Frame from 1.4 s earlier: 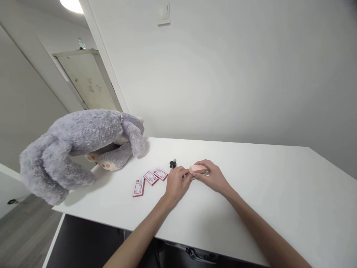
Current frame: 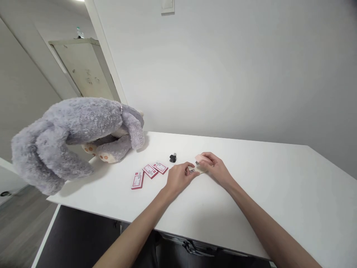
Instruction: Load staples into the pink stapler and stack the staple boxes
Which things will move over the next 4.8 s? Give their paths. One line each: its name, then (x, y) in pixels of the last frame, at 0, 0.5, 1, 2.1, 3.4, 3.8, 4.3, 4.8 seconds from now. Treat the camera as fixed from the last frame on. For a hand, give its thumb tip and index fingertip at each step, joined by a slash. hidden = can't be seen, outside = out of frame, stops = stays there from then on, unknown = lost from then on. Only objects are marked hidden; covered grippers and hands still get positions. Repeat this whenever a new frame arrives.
pink stapler: (201, 162) (205, 163) (203, 164) (211, 169) (217, 175) (221, 175) stops
red and white staple box: (160, 167) (160, 167) (160, 167) (160, 167) hidden (163, 172) (172, 179) (178, 182)
left hand: (199, 172)/(195, 169) (196, 166)/(195, 165) (198, 166)/(197, 164) (204, 178)/(199, 171) (172, 167)/(169, 159) (167, 173)/(161, 161) (176, 188)/(166, 170) (183, 185)/(173, 168)
right hand: (200, 161)/(200, 158) (208, 153)/(205, 153) (203, 158)/(201, 157) (232, 150)/(225, 151) (249, 178)/(247, 174) (246, 184)/(244, 180) (236, 188)/(232, 186) (214, 197)/(212, 199)

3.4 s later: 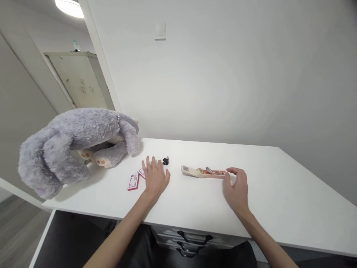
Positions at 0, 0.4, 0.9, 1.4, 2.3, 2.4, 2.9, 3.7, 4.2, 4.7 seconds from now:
pink stapler: (203, 173) (207, 173) (211, 172) stops
red and white staple box: (133, 182) (133, 182) (133, 182) (133, 182) (133, 182) (133, 182) (133, 182) (127, 175) (172, 188) (201, 180)
red and white staple box: (142, 173) (142, 173) (142, 173) (142, 173) (142, 165) (146, 166) (152, 175) stops
red and white staple box: hidden (157, 174) (166, 178) (171, 180) (158, 168) stops
left hand: (166, 170)/(163, 162) (161, 175)/(156, 165) (169, 186)/(161, 171) (175, 183)/(166, 169) (136, 163)/(140, 165) (143, 166)/(139, 163) (138, 163)/(139, 161) (117, 167)/(130, 166) (185, 198)/(178, 179) (208, 189)/(200, 169)
right hand: (228, 174)/(227, 171) (226, 179)/(224, 176) (218, 183)/(215, 181) (201, 192)/(199, 194) (201, 193)/(199, 195) (201, 193)/(199, 195) (201, 193)/(199, 195) (202, 194)/(199, 195) (199, 193)/(198, 196) (206, 184)/(200, 184)

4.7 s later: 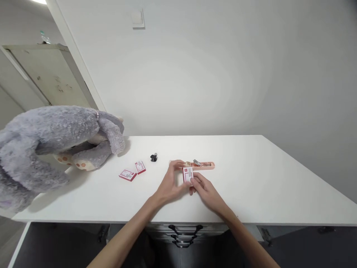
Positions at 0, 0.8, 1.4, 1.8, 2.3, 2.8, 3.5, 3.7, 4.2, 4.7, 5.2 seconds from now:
red and white staple box: (188, 175) (184, 175) (184, 169) (185, 171) (185, 171) (178, 169) (186, 171) (188, 173) (173, 177) (116, 185) (118, 184)
strip of metal staples: hidden hidden hidden hidden hidden (195, 178) (189, 185) stops
left hand: (193, 183)/(185, 163) (180, 167)/(180, 168) (179, 170)/(177, 163) (181, 172)/(178, 163) (181, 171)/(178, 164) (174, 164)/(171, 160) (180, 171)/(177, 161) (182, 174)/(183, 165) (168, 176)/(170, 167) (110, 180)/(109, 174) (134, 179)/(131, 166)
right hand: (191, 178)/(186, 178) (194, 176)/(189, 173) (195, 176)/(193, 175) (193, 178)/(191, 176) (192, 179)/(190, 179) (196, 175)/(195, 178) (196, 175)/(193, 182) (197, 174)/(196, 183) (198, 177)/(195, 193) (192, 183)/(193, 191) (190, 185)/(189, 186)

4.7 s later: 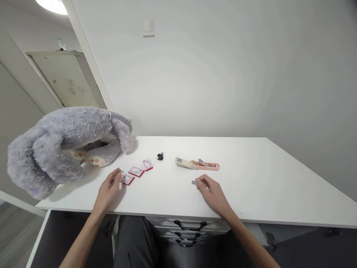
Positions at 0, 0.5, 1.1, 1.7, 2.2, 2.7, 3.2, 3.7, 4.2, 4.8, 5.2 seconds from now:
pink stapler: (197, 165) (197, 165) (197, 163) (193, 166) (192, 167) stops
strip of metal staples: (194, 182) (193, 182) (197, 174) (203, 157) (201, 161) (199, 163) (197, 166) hidden hidden hidden hidden
left hand: (121, 174)/(120, 169) (144, 174)/(140, 162) (178, 156)/(179, 155) (176, 158)/(180, 160) stops
right hand: (197, 179)/(198, 187) (195, 182)/(194, 182) (199, 176)/(198, 175) (207, 158)/(207, 162) (200, 162)/(200, 165) (200, 165)/(198, 167) (198, 167)/(199, 169) (199, 171)/(203, 170) (198, 170)/(201, 171) stops

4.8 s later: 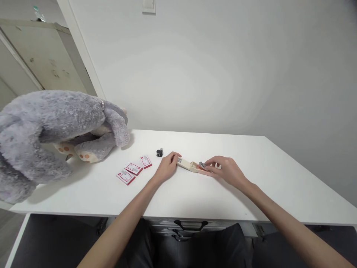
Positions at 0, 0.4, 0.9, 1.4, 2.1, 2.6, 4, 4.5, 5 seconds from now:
pink stapler: (196, 167) (196, 168) (196, 168) (200, 167) (190, 163) (192, 165) (193, 167) (189, 172) (188, 176)
red and white staple box: (126, 176) (126, 176) (126, 176) (126, 176) (126, 176) (126, 176) (122, 173) (133, 176) hidden
red and white staple box: (134, 169) (134, 169) (134, 169) (134, 169) (134, 169) (134, 169) (132, 166) (145, 170) (153, 180)
red and white staple box: (146, 162) (146, 162) (146, 162) (146, 162) (146, 162) (146, 162) (146, 162) (155, 167) (164, 174)
left hand: (178, 156)/(181, 159) (178, 156)/(181, 159) (177, 156)/(181, 159) (178, 156)/(182, 160) (179, 155)/(182, 168) (179, 156)/(183, 162) (148, 175)/(146, 163) (153, 183)/(156, 170) (160, 187)/(156, 167)
right hand: (206, 165)/(206, 167) (203, 166)/(205, 168) (202, 168)/(206, 168) (215, 171)/(214, 168) (186, 163)/(188, 161) (194, 168)/(196, 163) (191, 180)/(192, 168) (189, 189)/(192, 177) (189, 189)/(189, 182)

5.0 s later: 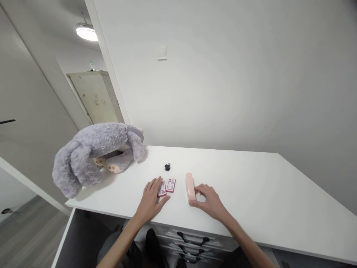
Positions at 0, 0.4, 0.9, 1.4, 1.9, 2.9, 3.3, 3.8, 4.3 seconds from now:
red and white staple box: hidden hidden hidden hidden (163, 191) (183, 188) stops
red and white staple box: (162, 190) (162, 190) (164, 190) (174, 193) (171, 191) hidden hidden hidden hidden
red and white staple box: (171, 185) (170, 186) (172, 191) (182, 193) (183, 193) hidden hidden hidden hidden
left hand: (167, 196)/(165, 179) (171, 196)/(167, 177) (172, 200)/(172, 179) (183, 208)/(181, 182) (170, 200)/(169, 178) (187, 205)/(181, 172) (181, 201)/(178, 172) stops
right hand: (190, 200)/(192, 194) (191, 201)/(192, 196) (190, 200)/(191, 194) (192, 205)/(192, 197) (194, 205)/(194, 194) (201, 193)/(199, 192) stops

